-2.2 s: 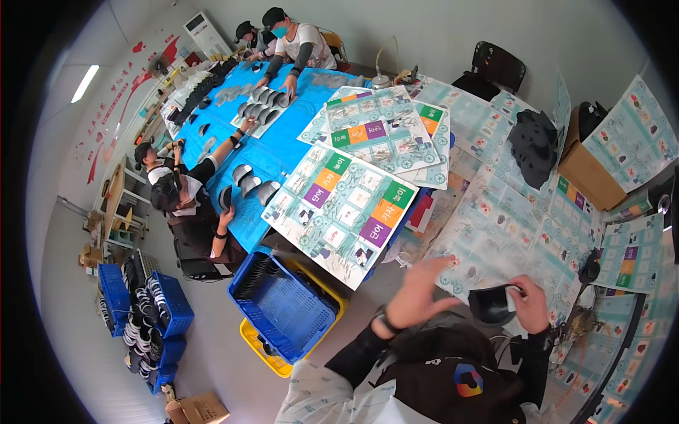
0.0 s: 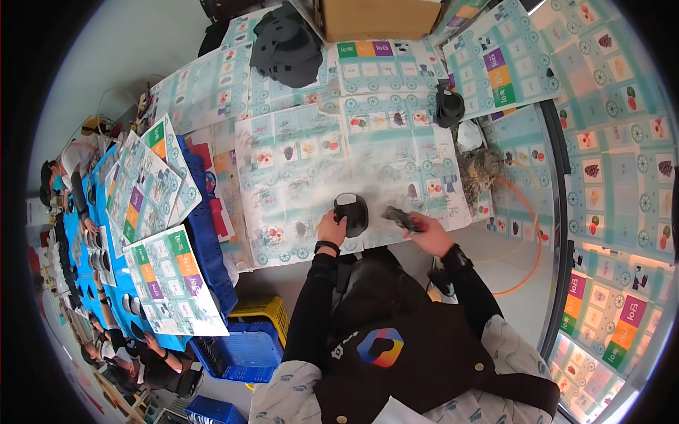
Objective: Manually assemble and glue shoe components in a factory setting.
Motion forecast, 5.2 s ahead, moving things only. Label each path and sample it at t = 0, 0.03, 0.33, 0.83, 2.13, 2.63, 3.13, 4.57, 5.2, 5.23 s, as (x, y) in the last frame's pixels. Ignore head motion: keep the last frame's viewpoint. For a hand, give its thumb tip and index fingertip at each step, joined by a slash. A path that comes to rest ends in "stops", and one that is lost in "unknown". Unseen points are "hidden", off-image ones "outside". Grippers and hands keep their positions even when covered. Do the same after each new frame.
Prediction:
glue spray gun with red knob: (401, 218) (394, 218) (369, 211) (371, 207) (374, 222) (375, 225) (382, 213) (356, 221) (358, 225) (357, 227)
left hand: (344, 215)/(335, 209) (344, 215)/(336, 208) (340, 216)/(336, 212) (339, 217)/(336, 213) (335, 215)/(332, 209) (338, 216)/(336, 210) (346, 215)/(341, 211) (306, 219)/(304, 215) (315, 216)/(312, 216) (315, 218)/(312, 219)
right hand: (412, 230)/(408, 219) (402, 231)/(399, 220) (375, 220)/(375, 213) (377, 214)/(377, 205) (379, 224)/(378, 219) (380, 230)/(377, 222) (387, 221)/(387, 215) (361, 225)/(359, 213) (365, 230)/(358, 219) (365, 231)/(358, 221)

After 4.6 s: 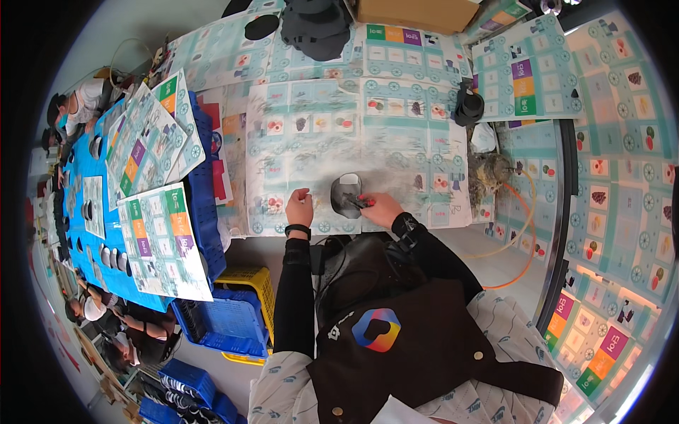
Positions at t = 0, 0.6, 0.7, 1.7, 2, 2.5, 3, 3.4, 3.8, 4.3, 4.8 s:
black curved shoe piece with white patch: (346, 196) (346, 196) (346, 196) (345, 197) (301, 198) (113, 231) (121, 218) stops
black curved shoe piece with white patch: hidden hidden hidden hidden hidden hidden hidden (479, 109) (469, 107) (442, 113) (254, 289)
glue spray gun with red knob: (359, 201) (359, 206) (358, 208) (420, 199) (445, 198) (427, 208) (405, 212) (451, 220) (463, 238) (477, 220) (436, 196)
left hand: (308, 192)/(306, 188) (316, 190)/(314, 191) (316, 192)/(313, 193) (336, 182)/(333, 184) (292, 187)/(284, 185) (120, 220)/(116, 221) (94, 237)/(89, 233) (280, 133)/(279, 121) (462, 91)/(444, 82) (414, 110)/(409, 98) (246, 296)/(235, 293)
right hand: (363, 207)/(363, 194) (366, 212)/(360, 200) (366, 213)/(360, 202) (418, 213)/(415, 201) (442, 210)/(439, 200) (427, 221)/(424, 208) (398, 223)/(396, 195) (445, 232)/(448, 225) (460, 250)/(461, 242) (476, 232)/(474, 223) (439, 211)/(432, 202)

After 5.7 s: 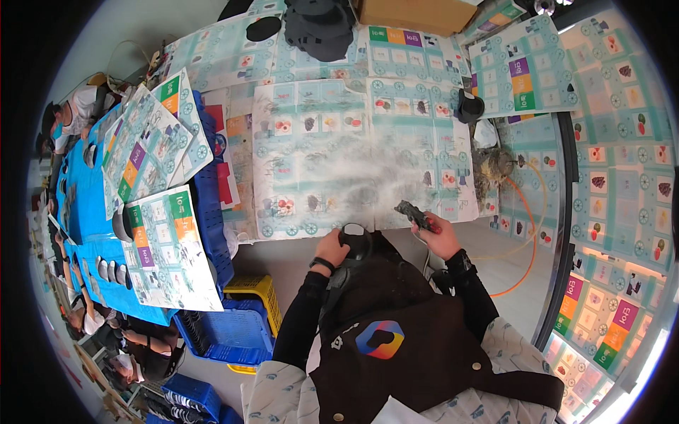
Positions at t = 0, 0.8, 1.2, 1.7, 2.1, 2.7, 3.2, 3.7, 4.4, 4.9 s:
black curved shoe piece with white patch: (354, 243) (367, 198) (368, 199) (369, 198) (369, 199) (367, 199) (371, 200) (366, 199) stops
glue spray gun with red knob: (414, 215) (386, 191) (389, 191) (398, 202) (397, 208) (389, 216) (400, 201) (384, 200) (379, 195) (378, 213)
left hand: (346, 242)/(339, 233) (354, 198)/(348, 190) (355, 198)/(350, 190) (356, 197)/(351, 190) (355, 198)/(351, 191) (350, 200)/(348, 193) (359, 199)/(353, 193) (352, 199)/(344, 193) (317, 203)/(316, 201) (330, 197)/(328, 198)
right hand: (421, 227)/(418, 222) (391, 199)/(392, 192) (394, 199)/(394, 191) (405, 205)/(405, 202) (403, 212)/(403, 207) (395, 219)/(391, 212) (406, 208)/(406, 204) (389, 209)/(383, 202) (383, 203)/(378, 192) (387, 216)/(379, 207)

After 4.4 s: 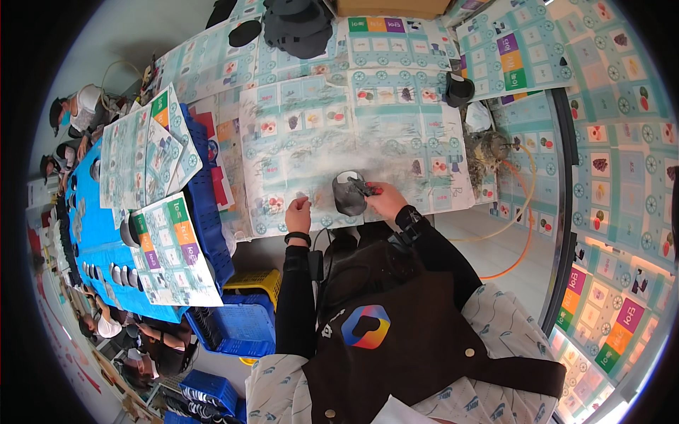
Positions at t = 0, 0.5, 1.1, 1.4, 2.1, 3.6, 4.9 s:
black curved shoe piece with white patch: (349, 193) (349, 193) (314, 208) (157, 232) hidden (142, 226) (142, 226)
black curved shoe piece with white patch: (458, 90) (458, 90) (458, 90) (458, 90) (458, 90) (328, 161) (343, 197)
glue spray gun with red knob: (364, 189) (364, 207) (421, 179) (416, 173) (434, 212) (482, 196) (390, 204)
left hand: (308, 200)/(307, 197) (320, 193)/(318, 194) (301, 207)/(292, 208) (153, 231)/(150, 235) (140, 214)/(136, 210) (306, 162)/(299, 148) (331, 191)/(327, 185)
right hand: (368, 197)/(364, 185) (373, 209)/(366, 201) (424, 190)/(418, 182) (419, 186)/(413, 177) (431, 226)/(432, 218) (482, 210)/(477, 202) (394, 218)/(395, 210)

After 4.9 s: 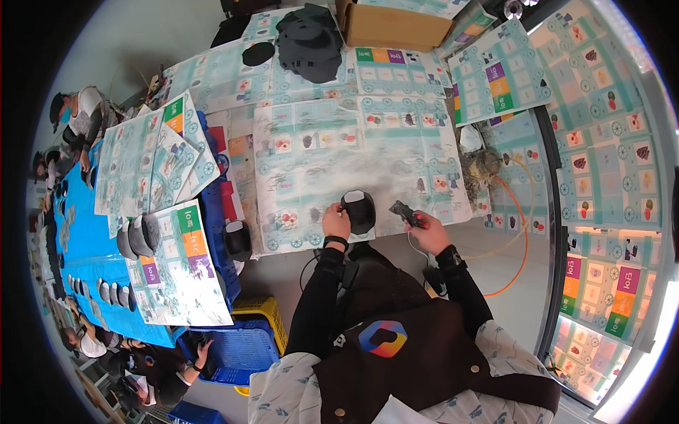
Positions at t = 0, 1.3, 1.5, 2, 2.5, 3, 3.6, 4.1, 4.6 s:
black curved shoe piece with white patch: (359, 211) (363, 210) (363, 210) (361, 212) (364, 211) (364, 211) (159, 231) stops
glue spray gun with red knob: (405, 214) (386, 205) (389, 215) (383, 222) (383, 227) (389, 222) (374, 209) (367, 207) (366, 218)
left hand: (344, 207)/(340, 201) (350, 214)/(345, 206) (351, 214)/(346, 206) (346, 216)/(343, 209) (352, 215)/(347, 207) (356, 212)/(348, 207) (333, 216)/(330, 212) (327, 216)/(327, 212) (317, 216)/(314, 214)
right hand: (410, 226)/(410, 219) (391, 211)/(392, 209) (392, 217)/(392, 214) (388, 225)/(386, 218) (389, 231)/(387, 227) (394, 225)/(393, 222) (379, 220)/(374, 210) (373, 215)/(366, 208) (371, 224)/(365, 214)

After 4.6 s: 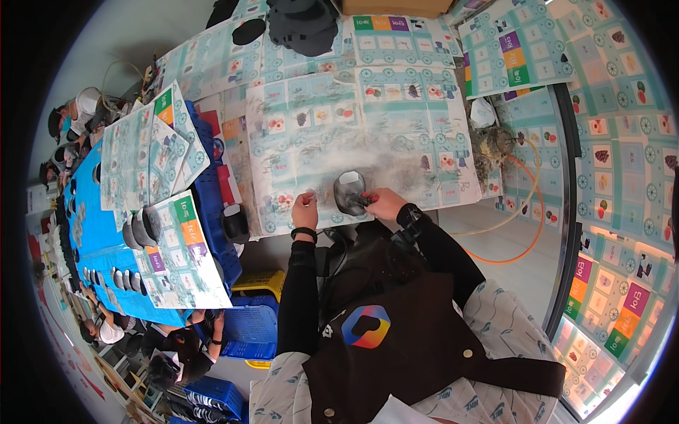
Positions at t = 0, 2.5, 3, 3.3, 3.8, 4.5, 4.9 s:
black curved shoe piece with white patch: (234, 223) (234, 223) (234, 223) (234, 223) (241, 222) (356, 187) (355, 188)
glue spray gun with red knob: (363, 198) (396, 207) (396, 188) (428, 186) (412, 205) (381, 190) (378, 182)
left hand: (313, 196)/(311, 193) (397, 212)/(398, 203) (395, 206)/(391, 174) (259, 253)/(248, 253) (243, 221)/(240, 228) (349, 191)/(341, 181) (341, 188)/(338, 182)
right hand: (367, 206)/(363, 193) (397, 208)/(399, 203) (411, 199)/(406, 192) (430, 196)/(427, 188) (412, 221)/(410, 212) (386, 200)/(387, 193) (385, 190)/(386, 183)

